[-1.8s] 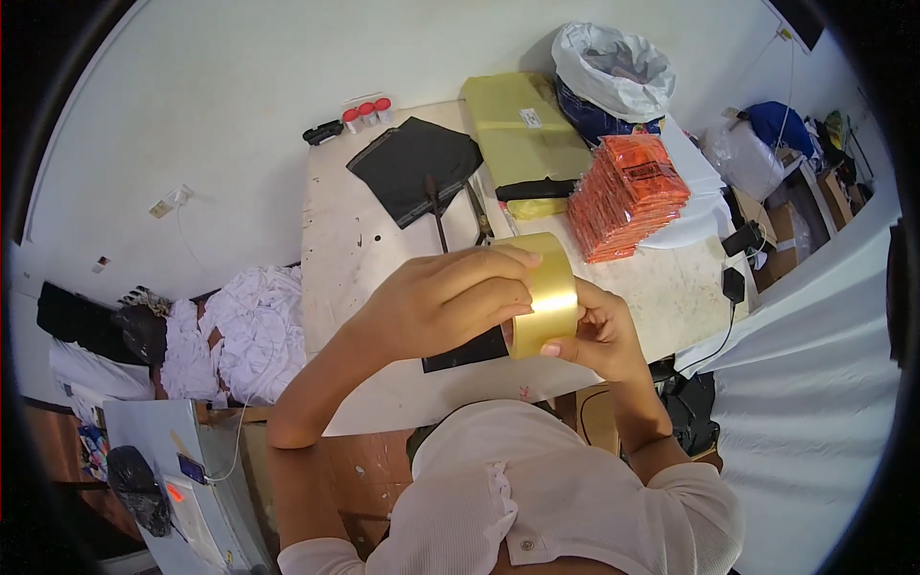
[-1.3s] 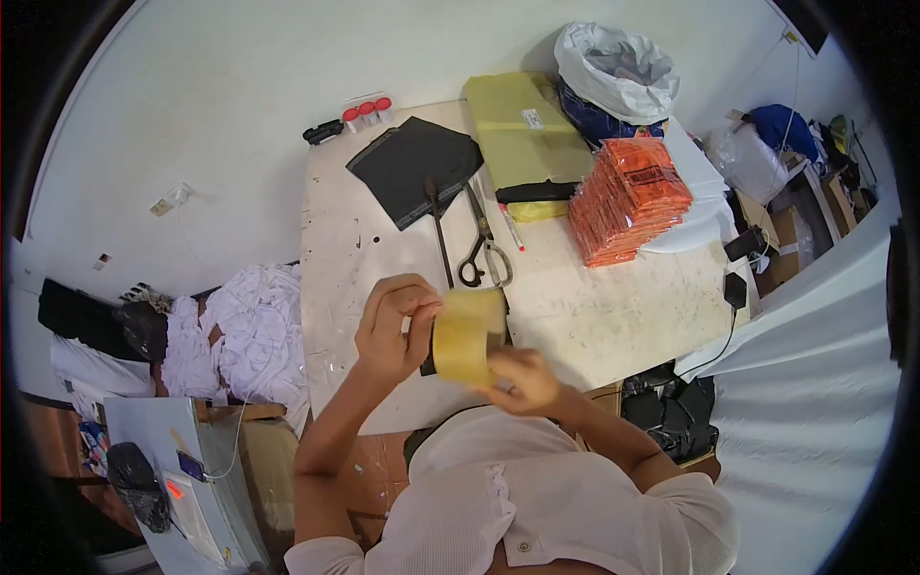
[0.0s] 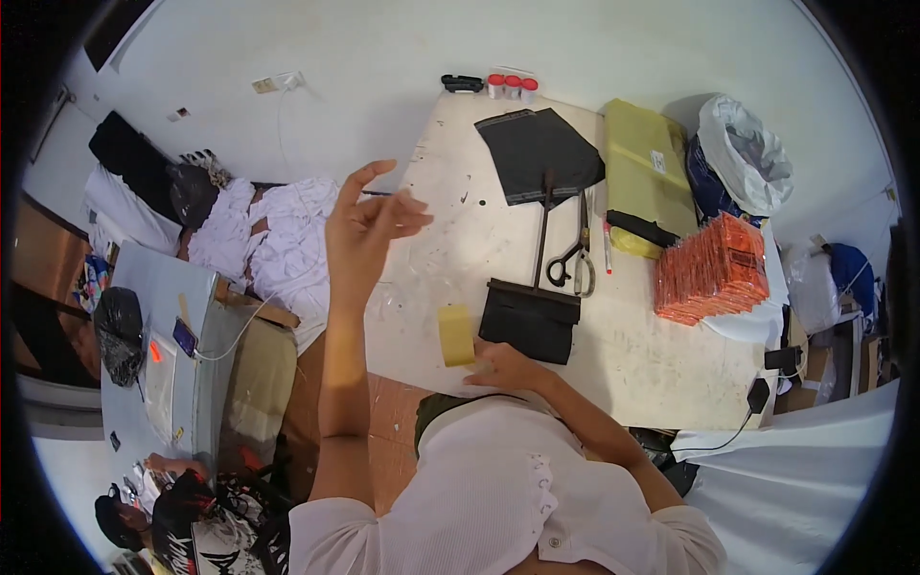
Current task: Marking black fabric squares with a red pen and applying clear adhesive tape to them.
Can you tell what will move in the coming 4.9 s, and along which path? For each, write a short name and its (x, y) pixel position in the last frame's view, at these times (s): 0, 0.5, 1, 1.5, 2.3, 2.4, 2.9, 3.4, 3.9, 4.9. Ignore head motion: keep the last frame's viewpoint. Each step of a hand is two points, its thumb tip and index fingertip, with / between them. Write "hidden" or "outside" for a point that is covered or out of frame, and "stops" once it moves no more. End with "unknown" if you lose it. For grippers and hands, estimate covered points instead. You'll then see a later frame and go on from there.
yellowish packing tape roll: (457, 335) (455, 331) (450, 332) (463, 325) (463, 329) (463, 326) (464, 313) (471, 291) (471, 291) (678, 373)
large metal scissors: (582, 247) (584, 245) (612, 259) (559, 298) (521, 289) (521, 288) (526, 283) (566, 213) (590, 254) (590, 254)
clear tape strip: hidden hidden hidden hidden hidden hidden (426, 242) (369, 232) (415, 261) (434, 294)
left hand: (396, 193)/(397, 174) (417, 202)/(413, 167) (415, 192)/(416, 163) (416, 181)/(416, 158) (399, 179)/(397, 158) (398, 181)/(395, 160) (344, 168)/(376, 142) (328, 201)/(369, 167) (388, 242)/(424, 229) (422, 228)/(473, 221)
right hand: (469, 372)/(458, 353) (564, 268)/(587, 260) (611, 297)/(619, 288) (596, 337)/(600, 299) (566, 316)/(562, 292) (568, 313)/(562, 292) (555, 326)/(559, 291) (564, 260)/(580, 241) (544, 294)/(566, 255) (648, 351)/(673, 358)

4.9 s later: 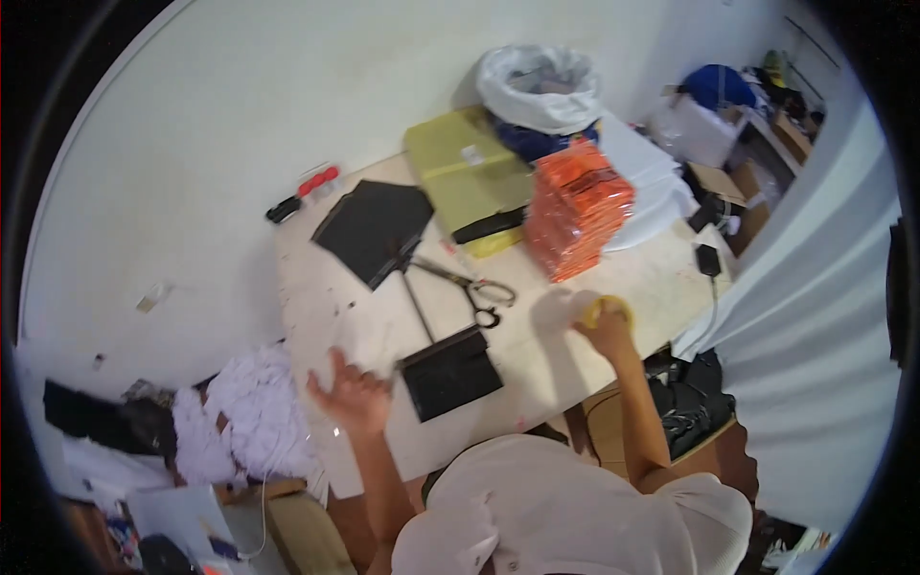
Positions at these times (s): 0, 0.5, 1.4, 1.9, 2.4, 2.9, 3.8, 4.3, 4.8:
clear tape strip: (342, 420) (444, 396) (445, 367) (446, 365) (451, 364) (449, 366) (462, 357) stops
left hand: (303, 377)/(328, 350) (352, 399)/(398, 408) (406, 386)/(403, 368) (403, 378)/(391, 363) (411, 379)/(382, 367) (412, 378)/(400, 370) (456, 396)/(445, 372) (478, 375)/(475, 350) (497, 371)/(485, 343)
right hand: (567, 320)/(598, 305) (465, 371)/(447, 350) (489, 341)/(491, 314) (491, 337)/(503, 309) (497, 338)/(498, 322) stops

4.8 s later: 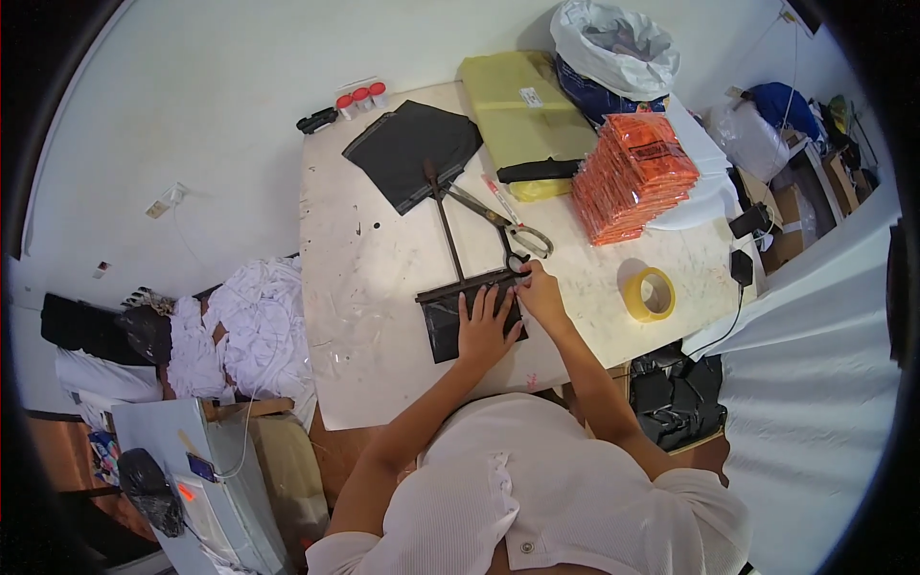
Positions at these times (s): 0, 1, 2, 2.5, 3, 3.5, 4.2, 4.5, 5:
folded black sheet: (469, 318) (478, 317) (475, 346) (480, 345) (487, 344) (488, 349) (487, 361) stops
left hand: (516, 322)/(511, 291) (483, 296)/(472, 271) (460, 336)/(462, 326) (455, 327)/(463, 329) (460, 332)/(467, 335) (452, 332)/(459, 334) (441, 349)/(455, 348) (458, 342)/(451, 350) (462, 353)/(464, 343)
right hand: (517, 286)/(524, 270) (522, 292)/(526, 272) (490, 322)/(483, 321) (502, 312)/(492, 314) (510, 318)/(505, 320) (518, 320)/(510, 325) (531, 334)/(516, 335) (535, 336)/(522, 338) (535, 317)/(533, 324)

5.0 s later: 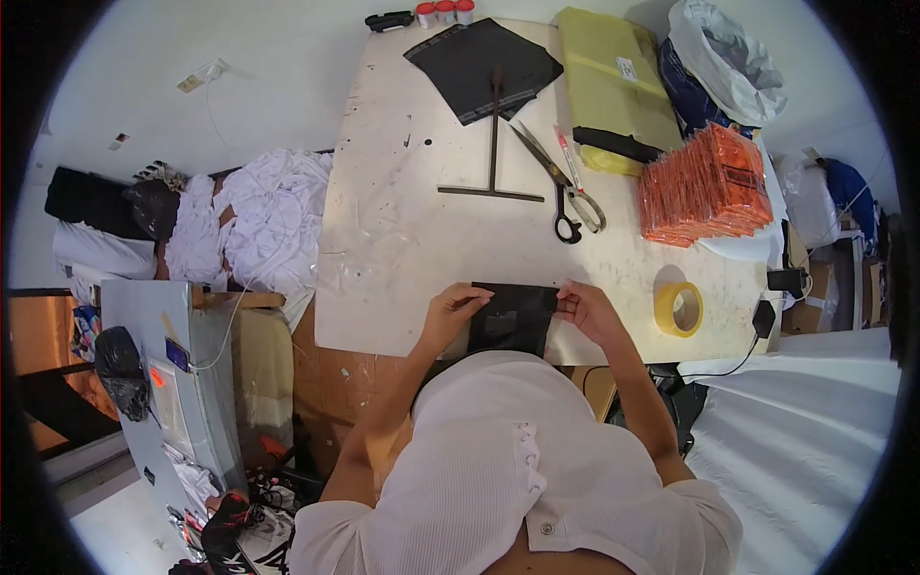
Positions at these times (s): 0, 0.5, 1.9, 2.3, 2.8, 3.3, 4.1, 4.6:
yellowish packing tape roll: (678, 308) (678, 308) (678, 308) (678, 308) (678, 308) (678, 308) (670, 303) (586, 285)
folded black sheet: (510, 318) (506, 311) (479, 288) (479, 285) (484, 275) (491, 275) (502, 285) (502, 285)
T-shaped metal wrench: (493, 148) (493, 148) (493, 148) (493, 149) (494, 170) (496, 178) stops
left hand: (482, 301)/(487, 290) (478, 286)/(480, 276) (499, 292)/(496, 262) (499, 291)/(495, 266) (510, 281)/(503, 256) (517, 278)/(509, 254) (519, 263)/(530, 248) (571, 294)/(591, 244)
right hand: (568, 288)/(563, 294) (546, 288)/(552, 294) (519, 265)/(522, 259) (495, 184)/(512, 183) (490, 209)/(504, 210) (493, 218)/(510, 219) (658, 335)/(665, 319) (581, 329)/(581, 314)

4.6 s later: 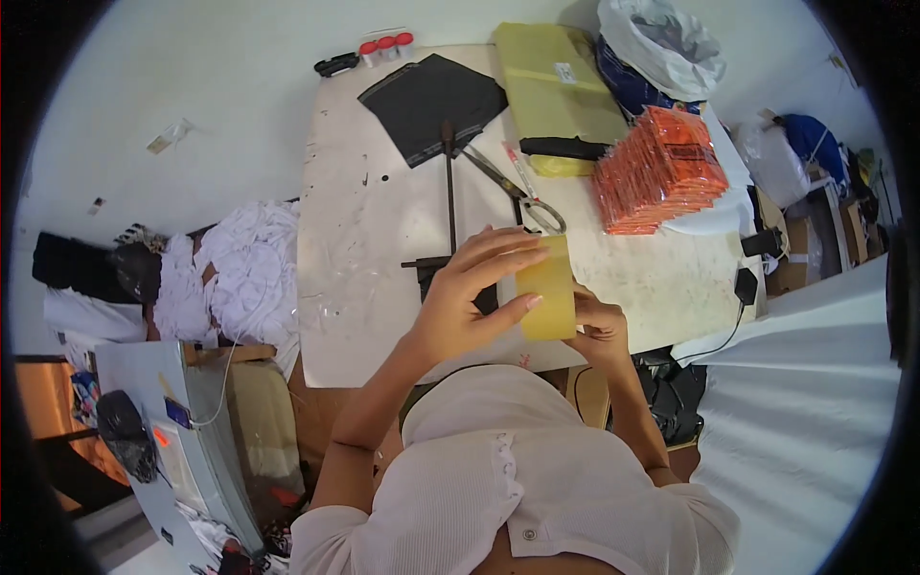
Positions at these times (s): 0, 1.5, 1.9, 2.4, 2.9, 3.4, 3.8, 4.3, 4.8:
yellowish packing tape roll: (545, 287) (549, 324) (549, 324) (548, 322) (547, 315) (546, 318) (546, 315) (546, 316) hidden
large metal scissors: (513, 191) (513, 191) (524, 197) (641, 259) (667, 321) (630, 306) (623, 298) stops
clear tape strip: hidden (565, 277) (574, 274) (579, 264) (577, 258) (575, 258) (574, 253) (578, 252) hidden
left hand: (528, 299)/(537, 247) (554, 276)/(561, 256) (571, 262)/(579, 220) (583, 264)/(597, 231) (582, 234)/(593, 211) (585, 228)/(596, 209) stops
right hand: (552, 332)/(547, 317) (559, 249)/(552, 237) (526, 236)/(530, 224) (635, 321)/(650, 294) (675, 377)/(698, 346) (648, 351)/(662, 320) (644, 344)/(656, 313) (641, 340)/(654, 309) (641, 333)/(652, 312)

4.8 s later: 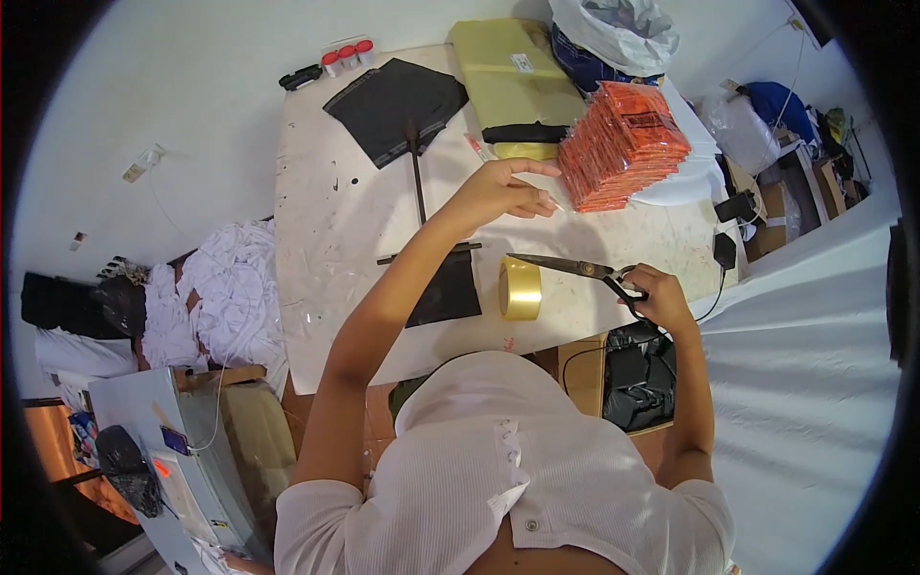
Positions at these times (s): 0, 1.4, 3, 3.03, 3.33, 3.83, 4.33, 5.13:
large metal scissors: (595, 270) (590, 233) stops
clear tape strip: hidden (507, 145) (499, 225) (500, 224) (501, 236) (494, 241) (495, 238) (473, 258)
right hand: (622, 304)/(631, 282) (611, 235)/(617, 222) (602, 250)/(621, 220) (602, 249)/(621, 219) (606, 246)/(629, 205) (602, 241)/(619, 205) (604, 246)/(606, 214) (587, 276)/(588, 243)

